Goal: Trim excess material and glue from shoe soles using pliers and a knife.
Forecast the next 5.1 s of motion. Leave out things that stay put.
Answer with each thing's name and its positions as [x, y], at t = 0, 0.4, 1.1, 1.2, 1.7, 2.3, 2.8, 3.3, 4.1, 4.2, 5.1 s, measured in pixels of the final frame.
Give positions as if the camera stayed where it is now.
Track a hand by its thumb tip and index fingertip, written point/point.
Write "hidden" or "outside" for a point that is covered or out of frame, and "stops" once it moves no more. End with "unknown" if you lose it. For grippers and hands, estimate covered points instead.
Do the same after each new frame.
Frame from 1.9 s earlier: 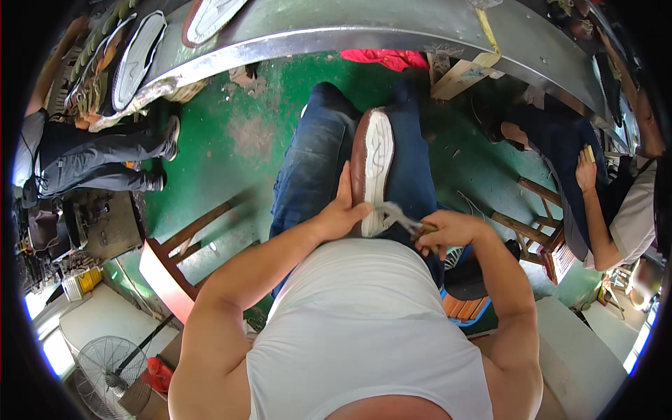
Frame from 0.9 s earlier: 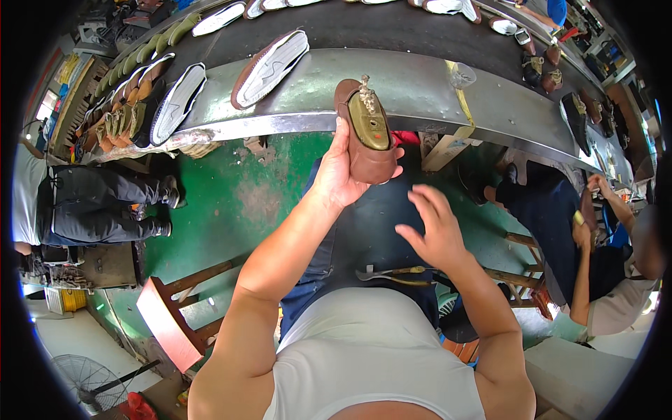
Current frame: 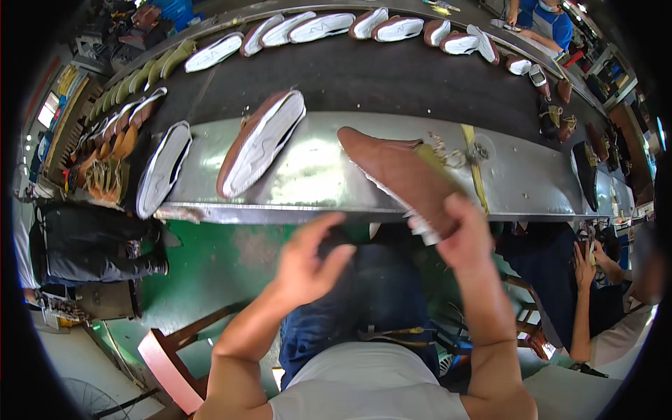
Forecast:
metal lasting pliers: [394, 335] [394, 335] [394, 335] [394, 335] [394, 335] [394, 335] [372, 332] [431, 297] [349, 282] [379, 235] [367, 279]
brown laced shoe on a last: [404, 181] [500, 76] [512, 65] [513, 66] [504, 57] [526, 167] stops
brown leather shoe on a last: [260, 143] [282, 134] [405, 118] [405, 118] [405, 118] [405, 118] [404, 108] [372, 320] [359, 320] [355, 315] [346, 306]
brown shoe with white sole: [399, 28] [399, 28] [402, 27] [408, 28] [413, 24] [191, 145] [190, 166] stops
brown shoe with white sole: [437, 33] [437, 33] [437, 33] [437, 33] [436, 37] [231, 151] [227, 167] stops
left hand: [340, 244]/[328, 215] [265, 175]/[248, 159] [391, 42]/[381, 37] [408, 43]/[397, 39] [422, 44]/[403, 42] [204, 194]/[191, 192] [406, 124]/[381, 112] [362, 343]/[359, 306] [365, 300]/[365, 269] [358, 297]/[360, 267] [338, 277]/[338, 256]
right hand: [441, 200]/[430, 176] [497, 96]/[500, 91] [480, 113]/[501, 104] [481, 116]/[504, 107] [481, 113]/[505, 102] [493, 135]/[503, 128] [392, 350]/[398, 334] [429, 324]/[423, 312] [379, 297]/[374, 282] [375, 285]/[376, 274] [368, 307]/[372, 303]

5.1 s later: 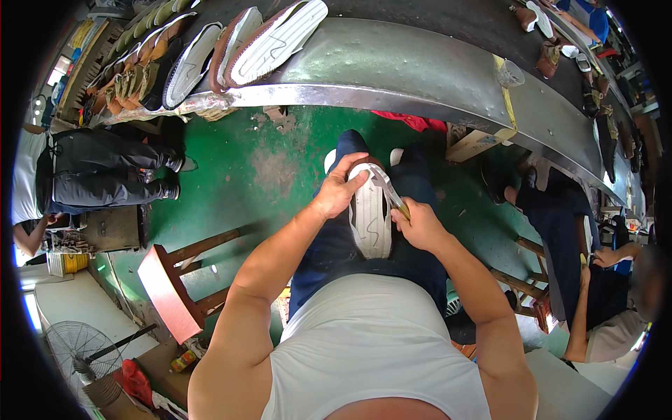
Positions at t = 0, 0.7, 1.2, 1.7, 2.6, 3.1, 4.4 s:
metal lasting pliers: [391, 193] [407, 237] [415, 196] [419, 187] [407, 228] [401, 230] [415, 188]
brown leather shoe on a last: [371, 210] [373, 207] [384, 239] [388, 201] [404, 215] [397, 206] [395, 206]
left hand: [367, 174]/[369, 154] [376, 181]/[374, 157] [385, 264]/[387, 224] [377, 202]/[379, 185] [387, 227]/[390, 208] [370, 195]/[375, 198] [395, 218]/[401, 190]
right hand: [393, 213]/[397, 212] [420, 248]/[418, 235] [402, 221]/[400, 205] [394, 214]/[411, 204] [432, 241]/[432, 230] [415, 250]/[416, 235] [419, 201]/[427, 201]

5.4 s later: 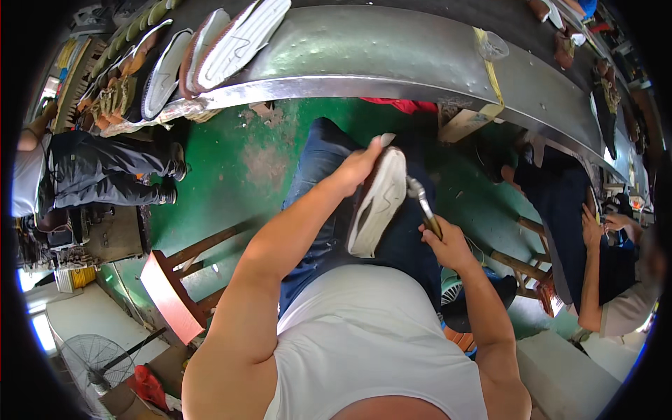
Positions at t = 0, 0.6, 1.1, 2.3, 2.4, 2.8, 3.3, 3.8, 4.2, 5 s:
metal lasting pliers: [424, 206] [402, 208] [395, 208] [406, 231] [398, 227] [404, 243] [400, 259] [407, 216] [396, 250] [402, 239]
brown leather shoe on a last: [377, 202] [380, 207] [383, 201] [381, 203] [382, 204] [382, 206] [390, 198] [386, 198] [371, 120] [376, 124]
left hand: [384, 145]/[387, 159] [365, 187]/[372, 183] [379, 175]/[379, 174] [397, 184]/[388, 175] [398, 185]/[390, 177] [396, 193]/[384, 177] [389, 214]/[366, 178] [382, 224]/[365, 189] [345, 124]/[377, 124] [351, 120]/[376, 114]
right hand: [427, 231]/[426, 221] [415, 226]/[422, 222] [396, 220]/[396, 227] [422, 243]/[423, 233] [414, 243]/[415, 222] [414, 248]/[419, 239] [422, 268]/[425, 261] [415, 233]/[416, 245] [410, 263]/[422, 250] [379, 218]/[404, 140]

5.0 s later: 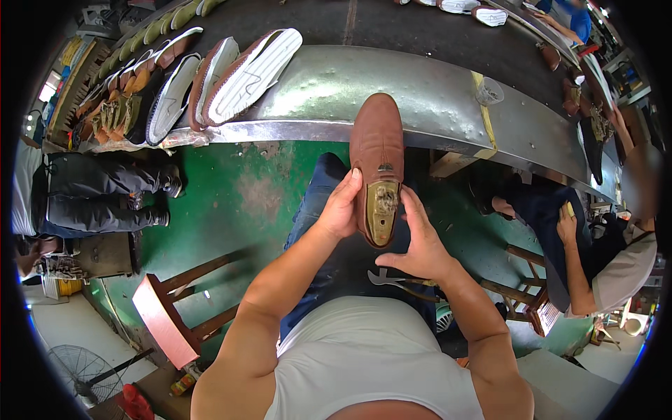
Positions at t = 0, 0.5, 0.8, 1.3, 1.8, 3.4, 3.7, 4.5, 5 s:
metal lasting pliers: [397, 281] [397, 281] [397, 281] [397, 281] [397, 281] [397, 281] [397, 281] [429, 260] [404, 217]
brown leather shoe on a last: [377, 168] [385, 145] [397, 141] [446, 53] [465, 41] stops
black shoe with white sole: [172, 99] [172, 99] [172, 99] [172, 99] [172, 99] [159, 90] [85, 149] [373, 238] [359, 242]
brown shoe with white sole: hidden outside outside outside outside [261, 76] [223, 79] stops
brown shoe with white sole: hidden outside outside outside outside [300, 94] [250, 84] [262, 87] [262, 87]
left hand: [355, 165]/[378, 159] [358, 123]/[395, 125] [373, 123]/[405, 127] [398, 61]/[396, 69] outside [157, 105]/[147, 119] [107, 167]/[111, 169] [378, 230]/[366, 216] [367, 213]/[366, 184]
right hand: [380, 258]/[405, 186] [387, 216]/[420, 151] [381, 204]/[426, 134] [467, 44]/[463, 42] [409, 65]/[409, 67] [299, 73]/[328, 53] [268, 95]/[283, 63] [427, 282]/[424, 272] [395, 250]/[404, 226]

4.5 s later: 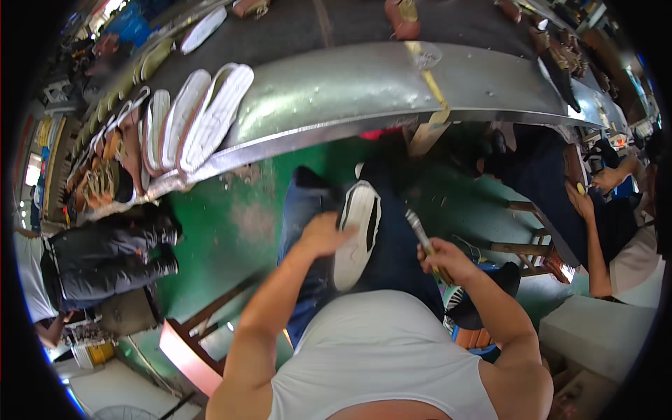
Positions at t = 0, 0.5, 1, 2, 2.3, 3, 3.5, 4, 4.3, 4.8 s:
metal lasting pliers: [423, 239] [381, 206] [354, 149] [347, 231] [350, 213] [381, 238] [397, 240] [379, 245] [376, 254] [387, 227]
black shoe with white sole: [357, 234] [336, 242] [329, 258] [313, 256] [315, 250] [342, 242] [358, 239] [367, 237] [363, 232] [362, 232]
left hand: [359, 225]/[346, 215] [335, 212]/[328, 185] [323, 237]/[314, 209] [296, 228]/[291, 209] [298, 222]/[292, 204] [327, 267]/[313, 232] [343, 261]/[355, 226] [349, 263]/[350, 233] [330, 231]/[346, 229] [355, 237]/[350, 214]
right hand: [421, 263]/[417, 253] [372, 240]/[376, 214] [334, 178]/[338, 178] [346, 251]/[356, 242] [341, 245]/[351, 244] [363, 262]/[367, 254] [381, 255]/[381, 252] [395, 254]/[396, 243] [383, 267]/[385, 257] [389, 243]/[393, 234]

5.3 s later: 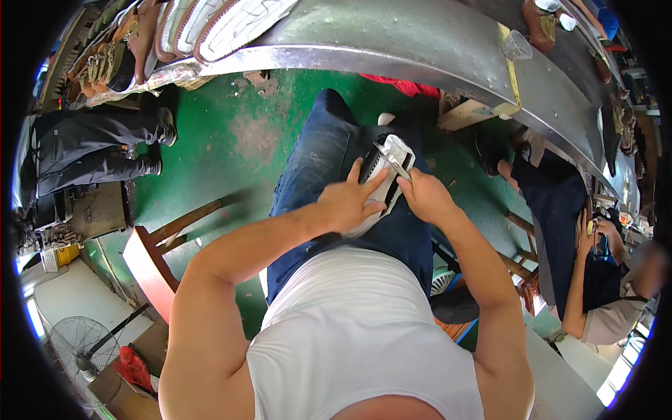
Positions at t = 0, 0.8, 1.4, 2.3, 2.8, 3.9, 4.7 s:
metal lasting pliers: [396, 165] [437, 206] [403, 200] [394, 194] [425, 191] [403, 225] [414, 224]
black shoe with white sole: [380, 182] [378, 159] [377, 191] [378, 189] [380, 188] [381, 190] [387, 187]
left hand: [373, 199]/[374, 166] [395, 142]/[372, 107] [358, 166]/[368, 164] [373, 165]/[366, 162] [389, 167]/[379, 159] [389, 184]/[370, 157] [377, 227]/[356, 177]
right hand: [401, 181]/[411, 184] [424, 229]/[423, 217] [416, 223]/[413, 197] [393, 216]/[397, 218] [429, 201]/[420, 212] [412, 242]/[415, 233] [420, 247]/[422, 250]

